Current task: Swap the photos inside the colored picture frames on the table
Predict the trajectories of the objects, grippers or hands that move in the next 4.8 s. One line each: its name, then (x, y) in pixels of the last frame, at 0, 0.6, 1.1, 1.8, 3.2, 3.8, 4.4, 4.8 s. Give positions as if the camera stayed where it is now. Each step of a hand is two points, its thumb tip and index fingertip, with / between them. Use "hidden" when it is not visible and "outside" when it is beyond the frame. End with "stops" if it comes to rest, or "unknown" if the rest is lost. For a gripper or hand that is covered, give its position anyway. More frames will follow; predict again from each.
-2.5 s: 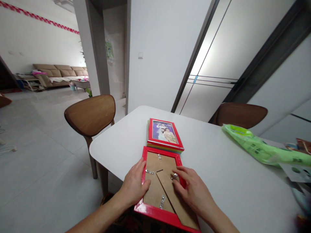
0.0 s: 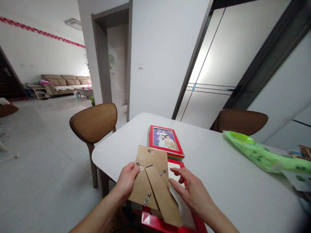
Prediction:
brown backing board with stand: (152, 179) (126, 172) (124, 170) (124, 170) (124, 170) (124, 170) (125, 169) (173, 188)
photo of couple in red dress and dark suit: (179, 191) (179, 191) (177, 188) (147, 180) (179, 189) (174, 187) (175, 188) hidden
left hand: (142, 166)/(144, 169) (120, 163)/(118, 153) outside/(196, 195) (126, 190)/(128, 174) (165, 224)/(169, 195) (166, 217)/(170, 200) (117, 184)/(123, 174) (173, 224)/(173, 203)
right hand: (171, 180)/(168, 172) (185, 185)/(184, 173) (193, 182)/(196, 166) (193, 180)/(194, 174) (189, 179)/(183, 169) (185, 177)/(186, 170) (132, 188)/(132, 172) unknown

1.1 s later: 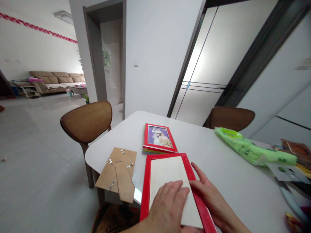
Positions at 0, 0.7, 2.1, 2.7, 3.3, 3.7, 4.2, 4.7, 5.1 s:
brown backing board with stand: (119, 170) (119, 170) (119, 170) (119, 170) (121, 168) (168, 185) stops
photo of couple in red dress and dark suit: (171, 186) (141, 179) (174, 186) (169, 184) (170, 185) hidden hidden hidden hidden
left hand: outside/(190, 192) (121, 190)/(123, 173) (160, 221)/(164, 192) (162, 215)/(165, 197) (113, 184)/(118, 173) (168, 221)/(168, 200) outside/(168, 203) outside/(162, 210) outside/(158, 211)
right hand: (188, 179)/(191, 163) (188, 177)/(189, 171) (184, 176)/(178, 166) (180, 174)/(181, 166) (127, 187)/(127, 171) unknown

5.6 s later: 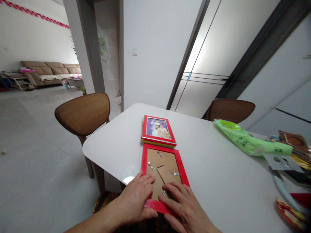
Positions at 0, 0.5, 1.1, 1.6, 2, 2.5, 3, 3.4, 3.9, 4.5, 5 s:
red picture frame: (164, 175) (164, 175) (164, 175) (164, 177) (231, 170) (219, 165) (213, 163) (217, 169) stops
photo of couple in red dress and dark suit: hidden hidden hidden hidden hidden hidden (211, 163) (217, 169) stops
red picture frame: (158, 129) (158, 129) (158, 129) (158, 129) (158, 129) (158, 129) (158, 129) (156, 133) (175, 163) (157, 176) (157, 176)
brown backing board with stand: hidden hidden hidden hidden hidden hidden hidden hidden (175, 161) (157, 176) (157, 176)
left hand: (159, 220)/(154, 197) (157, 221)/(154, 201) (156, 227)/(153, 203) (173, 200)/(176, 193) (219, 199)/(206, 169) unknown
right hand: (169, 215)/(158, 200) (153, 170)/(148, 169) (160, 152)/(161, 156) (177, 153)/(174, 154) (208, 171)/(201, 163) unknown

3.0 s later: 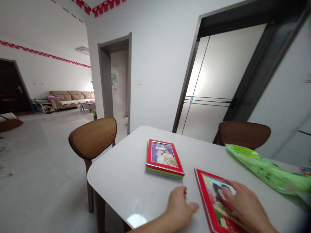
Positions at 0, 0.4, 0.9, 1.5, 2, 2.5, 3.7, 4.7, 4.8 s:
red picture frame: (226, 202) (232, 211) stops
photo of couple in red dress and dark suit: (225, 202) (232, 211) stops
red picture frame: (164, 155) (161, 159) (180, 198) (163, 213) stops
brown backing board with stand: hidden hidden (175, 196) (163, 213) (163, 213) (163, 213) (163, 213) (155, 200) (148, 198)
purple wedding photo with cream paper back: (164, 155) (162, 159) hidden hidden hidden hidden hidden hidden (177, 226)
left hand: (197, 201)/(187, 189) (156, 169)/(157, 169) (170, 227)/(176, 206) outside outside (143, 220)/(146, 194) (147, 223)/(148, 198) (145, 195)/(146, 197) (136, 188)/(136, 193)
right hand: (212, 183)/(209, 177) (163, 178)/(161, 174) (201, 187)/(191, 175) (184, 211)/(182, 195) (182, 207)/(176, 202) (149, 199)/(147, 202) (162, 185)/(159, 183) (169, 209)/(166, 194) (176, 205)/(175, 192)

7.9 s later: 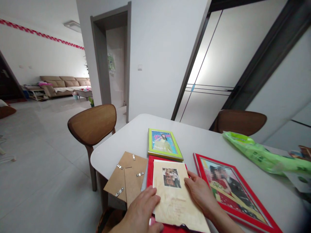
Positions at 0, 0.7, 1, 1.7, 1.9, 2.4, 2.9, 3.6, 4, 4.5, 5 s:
brown backing board with stand: (128, 177) (128, 177) (130, 177) (171, 192) (173, 191) (173, 190) (173, 190) (173, 190) (173, 190) (173, 190) (175, 195)
purple wedding photo with cream paper back: (174, 192) (171, 193) (233, 186) stops
left hand: (155, 230)/(159, 200) (155, 224)/(159, 202) (118, 200)/(126, 177) (163, 222)/(164, 200) (168, 223)/(167, 204) outside/(167, 210) outside/(165, 211) outside/(165, 214) outside/(164, 218) outside/(163, 214) outside/(178, 215)
right hand: (184, 181)/(178, 169) (182, 181)/(184, 178) (163, 185)/(162, 176) (188, 220)/(183, 202) (190, 220)/(185, 203) (188, 195)/(185, 185) (187, 212)/(179, 199) (166, 191)/(160, 186) (158, 181)/(158, 189) (168, 163)/(170, 167) (195, 173)/(189, 173)

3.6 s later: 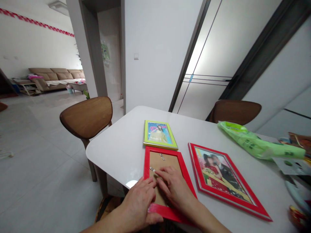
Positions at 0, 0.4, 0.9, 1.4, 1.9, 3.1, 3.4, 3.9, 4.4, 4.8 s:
red picture frame: (166, 179) (166, 179) (166, 179) (167, 182) (211, 168) (223, 172) stops
brown backing board with stand: (166, 177) (166, 177) (166, 177) (167, 181) (206, 160) hidden hidden hidden hidden hidden
lime green picture frame: (159, 134) (159, 134) (159, 134) (159, 134) (159, 134) (160, 132) (157, 145) (171, 178) (157, 182) (156, 180)
left hand: (163, 224)/(158, 199) (161, 226)/(157, 203) (160, 225)/(156, 199) (170, 224)/(171, 199) (221, 196)/(201, 162) (151, 144)/(151, 143) (143, 147)/(144, 144) (177, 214)/(185, 197) (182, 224)/(180, 214) (177, 228)/(178, 212)
right hand: (160, 178)/(154, 175) (152, 170)/(152, 177) (163, 153)/(164, 156) (187, 160)/(182, 161) (209, 174)/(196, 162) (162, 148)/(159, 140) (153, 159)/(152, 153) (195, 166)/(190, 154) (176, 183)/(175, 172) (176, 180)/(172, 169)

